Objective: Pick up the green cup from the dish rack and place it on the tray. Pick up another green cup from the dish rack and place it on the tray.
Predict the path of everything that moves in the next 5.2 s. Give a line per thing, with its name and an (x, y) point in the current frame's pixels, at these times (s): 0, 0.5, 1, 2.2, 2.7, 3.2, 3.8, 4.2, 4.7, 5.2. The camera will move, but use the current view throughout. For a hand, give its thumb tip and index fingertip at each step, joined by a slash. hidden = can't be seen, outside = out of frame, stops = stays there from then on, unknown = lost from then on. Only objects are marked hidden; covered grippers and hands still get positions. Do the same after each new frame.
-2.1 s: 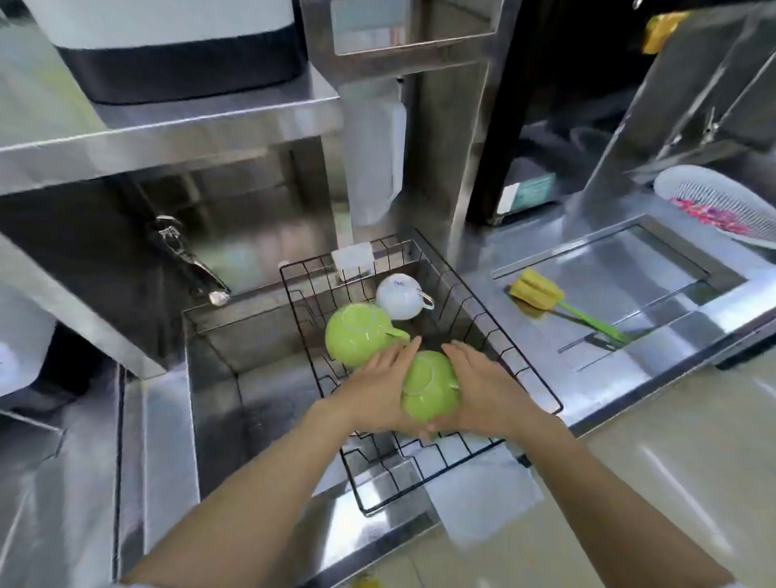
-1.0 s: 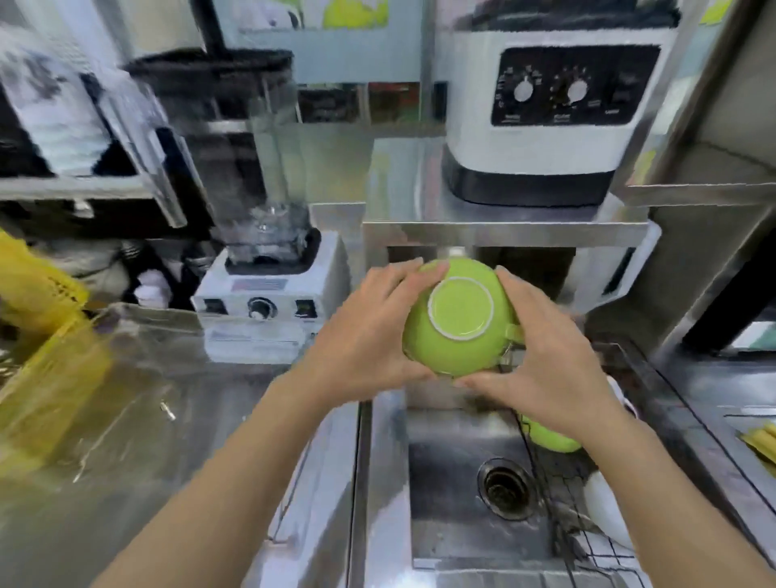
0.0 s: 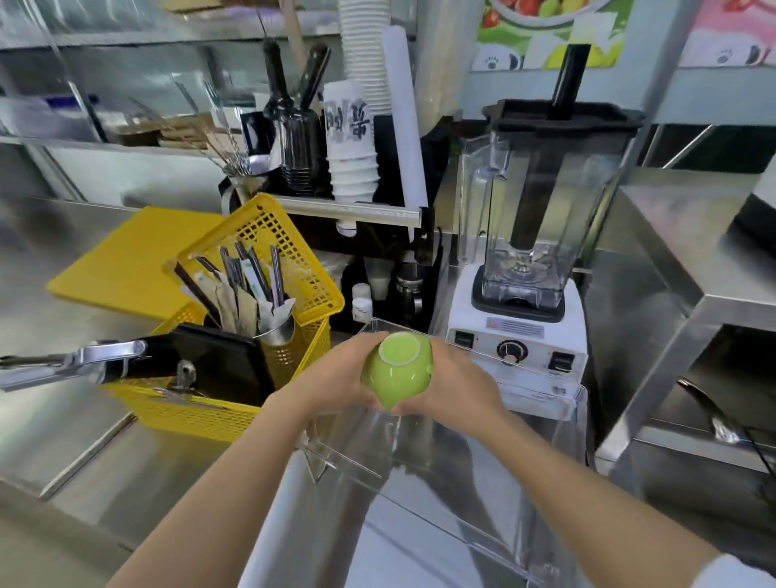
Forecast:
green cup: outside outside outside outside outside (725, 412) (515, 412) (513, 408) (498, 402) (498, 402)
left hand: (387, 406)/(397, 332) (401, 397)/(406, 328) (682, 431)/(688, 371) outside outside (719, 474)/(746, 350) (508, 473)/(517, 355) (538, 463)/(505, 355) (689, 442)/(645, 346) outside
right hand: (385, 413)/(418, 344) (388, 403)/(425, 339) (643, 415)/(676, 341) outside outside (718, 488)/(754, 365) (521, 454)/(537, 367) (528, 443)/(534, 380) (621, 427)/(630, 362) outside

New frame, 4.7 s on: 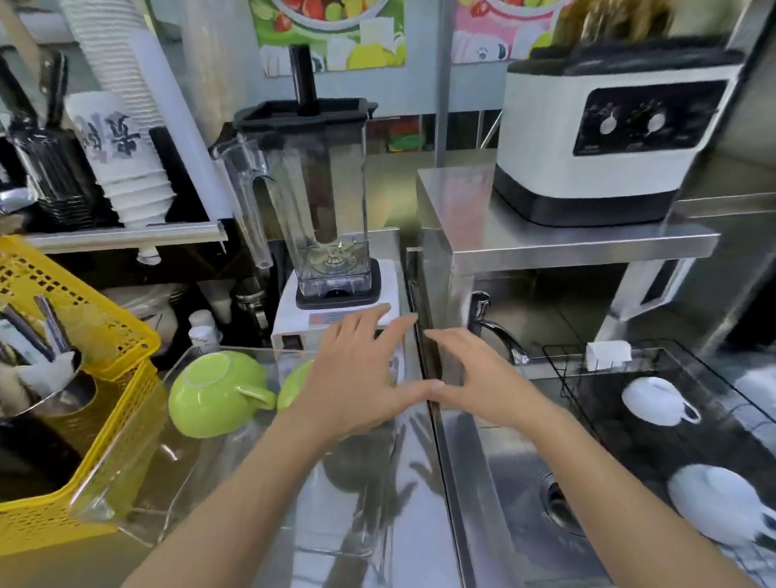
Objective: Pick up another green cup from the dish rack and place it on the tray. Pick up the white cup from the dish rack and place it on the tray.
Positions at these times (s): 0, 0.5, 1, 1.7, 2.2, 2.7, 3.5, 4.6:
plain white cup: (715, 503) (715, 503) (723, 501) (712, 425) (494, 364) (226, 435) (179, 469) hidden
left hand: (443, 380)/(417, 307) (661, 443)/(630, 374) (733, 543)/(707, 453) (729, 471)/(683, 387) (527, 411)/(478, 316) (237, 477)/(197, 387) (183, 517)/(160, 419) (647, 387)/(620, 337)
right hand: (418, 382)/(422, 323) (665, 437)/(674, 377) (713, 528)/(718, 448) (717, 468)/(699, 404) (487, 420)/(485, 316) (201, 505)/(220, 390) (145, 529)/(178, 417) (660, 382)/(678, 342)

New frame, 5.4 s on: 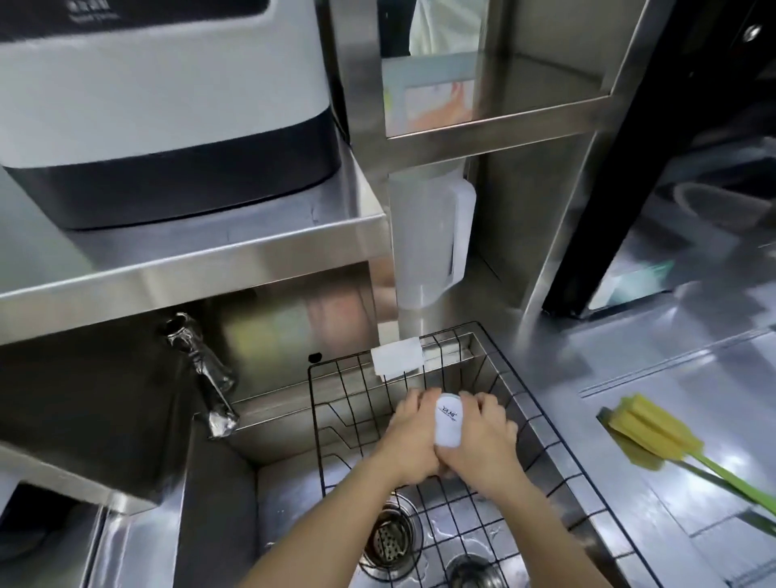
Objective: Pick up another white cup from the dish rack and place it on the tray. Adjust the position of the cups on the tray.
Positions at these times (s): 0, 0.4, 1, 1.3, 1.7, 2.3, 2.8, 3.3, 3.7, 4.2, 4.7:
white cup with gold handle and logo: (449, 421) (442, 419) outside outside hidden outside outside outside stops
left hand: (455, 472)/(439, 387) (451, 459)/(437, 408) outside unknown
right hand: (434, 437)/(460, 386) (421, 449)/(435, 406) outside unknown

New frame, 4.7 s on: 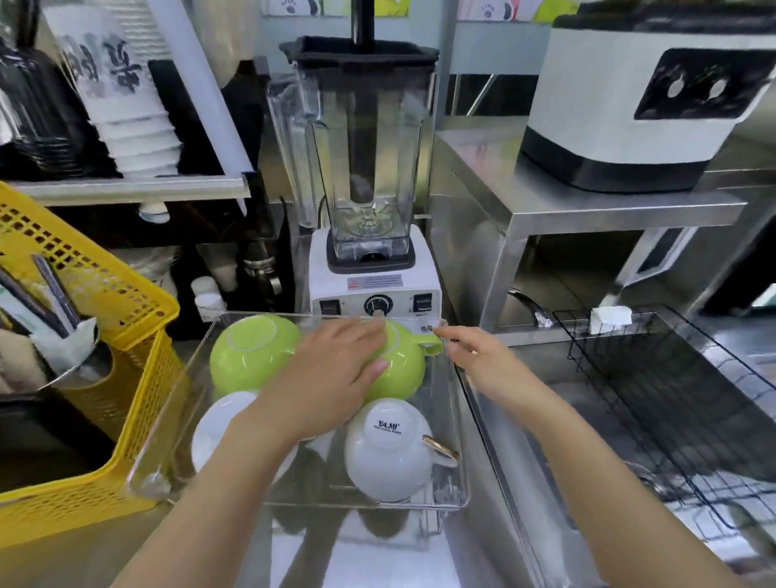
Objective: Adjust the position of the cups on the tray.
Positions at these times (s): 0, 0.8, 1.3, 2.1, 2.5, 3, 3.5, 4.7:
green cup: (390, 361) (381, 363) (373, 356) stops
plain white cup: (230, 434) (230, 434) (230, 434) (230, 434) (230, 434) (254, 441) stops
white cup with gold handle and logo: (388, 449) (388, 449) (388, 449) (362, 470) (308, 481) stops
left hand: (391, 359)/(394, 328) (373, 359)/(390, 330) (409, 443)/(430, 372) (378, 460)/(410, 414) (344, 417)/(360, 379) (241, 439)/(256, 386) (243, 446)/(258, 377) (242, 362)/(251, 325)
right hand: (448, 340)/(430, 326) (446, 357)/(448, 329) (447, 420)/(446, 409) (403, 491)/(436, 409) (367, 442)/(404, 393) (325, 452)/(320, 415) (335, 477)/(326, 426) (335, 378)/(305, 339)

